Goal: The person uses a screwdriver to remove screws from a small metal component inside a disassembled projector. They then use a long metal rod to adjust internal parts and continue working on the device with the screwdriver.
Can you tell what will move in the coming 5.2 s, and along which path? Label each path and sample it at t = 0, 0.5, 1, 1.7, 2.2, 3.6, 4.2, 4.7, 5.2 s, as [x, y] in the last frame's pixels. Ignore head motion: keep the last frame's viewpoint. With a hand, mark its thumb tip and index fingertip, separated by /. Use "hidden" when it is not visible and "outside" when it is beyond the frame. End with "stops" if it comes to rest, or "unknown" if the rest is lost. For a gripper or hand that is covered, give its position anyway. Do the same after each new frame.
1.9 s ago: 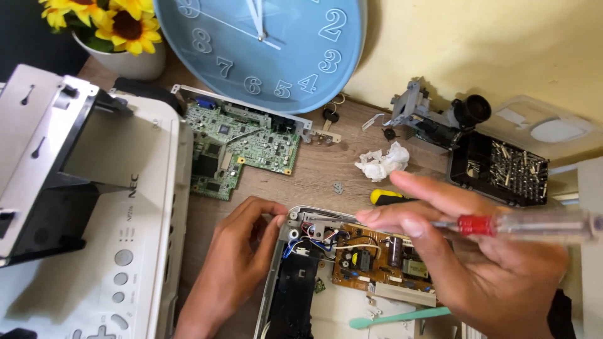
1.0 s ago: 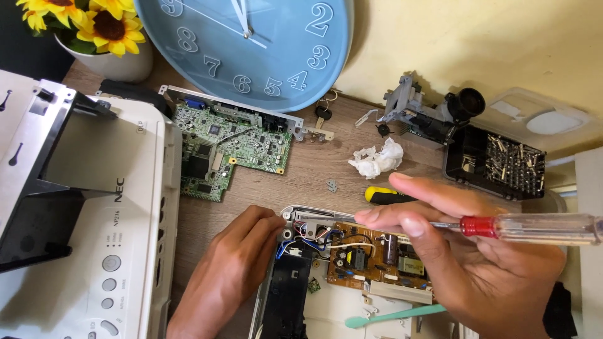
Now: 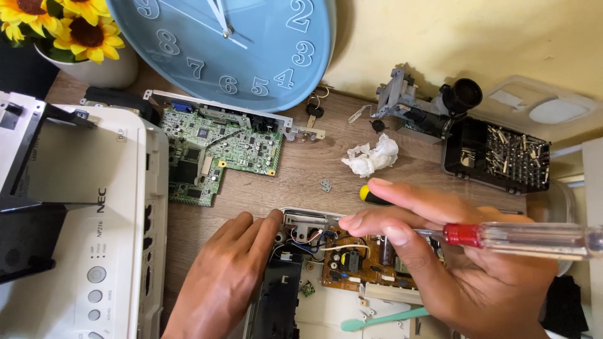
screwdriver with clear and red handle: [461, 234] [460, 244] [435, 263] [441, 256] [442, 253] [445, 248] [443, 251] [392, 235] [321, 251]
left hand: [256, 248]/[277, 214] [252, 246]/[281, 205] [256, 242]/[284, 211] [272, 238]/[274, 234] [274, 233]/[277, 228] [271, 235]/[264, 197] [274, 236]/[259, 188] [274, 232]/[260, 189] [271, 238]/[260, 194]
right hand: [388, 224]/[381, 180] [387, 222]/[375, 187] [377, 249]/[357, 206] [393, 245]/[366, 202] [391, 234]/[365, 193] [385, 234]/[366, 191] [370, 238]/[362, 197] [341, 230]/[328, 192] [274, 248]/[286, 244]

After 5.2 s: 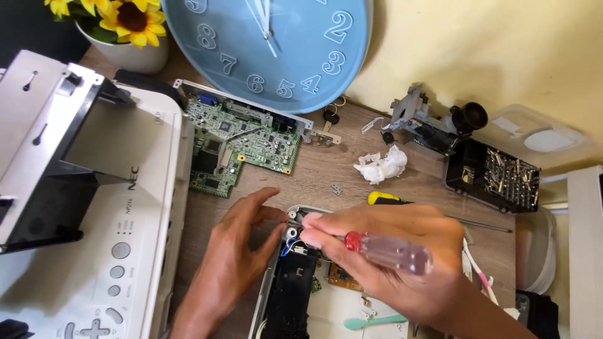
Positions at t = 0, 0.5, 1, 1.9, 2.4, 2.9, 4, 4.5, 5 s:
screwdriver with clear and red handle: [354, 241] [338, 257] [339, 233] [348, 211] [362, 205] [354, 210] [338, 246] hidden hidden
left hand: [285, 233]/[279, 190] [293, 232]/[296, 228] [282, 235]/[302, 230] [294, 233]/[317, 212] [293, 230]/[319, 208] [289, 231]/[319, 211] [415, 237]/[366, 219] [408, 263]/[425, 207] [391, 248]/[384, 236]
right hand: [310, 236]/[320, 233] [303, 253]/[302, 225] [319, 240]/[292, 223] [310, 221]/[314, 207] [432, 251]/[459, 118] [367, 208]/[363, 172] [334, 206]/[367, 247] [381, 252]/[430, 255] [371, 210]/[398, 225]

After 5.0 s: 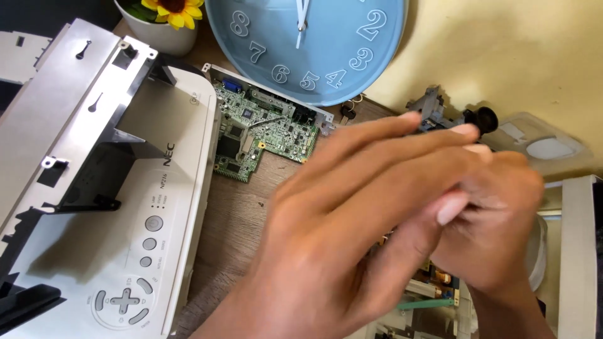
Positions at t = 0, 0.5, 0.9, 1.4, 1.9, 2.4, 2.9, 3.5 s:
screwdriver with clear and red handle: hidden hidden hidden hidden hidden hidden [344, 189] [368, 192]
left hand: [460, 212]/[450, 203] [475, 208]/[451, 224] [500, 241]/[447, 210] [465, 193]/[448, 176] [478, 215]/[493, 205] [449, 204]/[436, 188] [425, 189]/[432, 178] [452, 200]/[426, 187]
right hand: [408, 193]/[427, 210] [413, 209]/[455, 234] [399, 200]/[433, 237] [416, 199]/[464, 236] [393, 215]/[397, 221] [386, 217]/[438, 253] [375, 218]/[393, 215] [365, 203]/[388, 230]

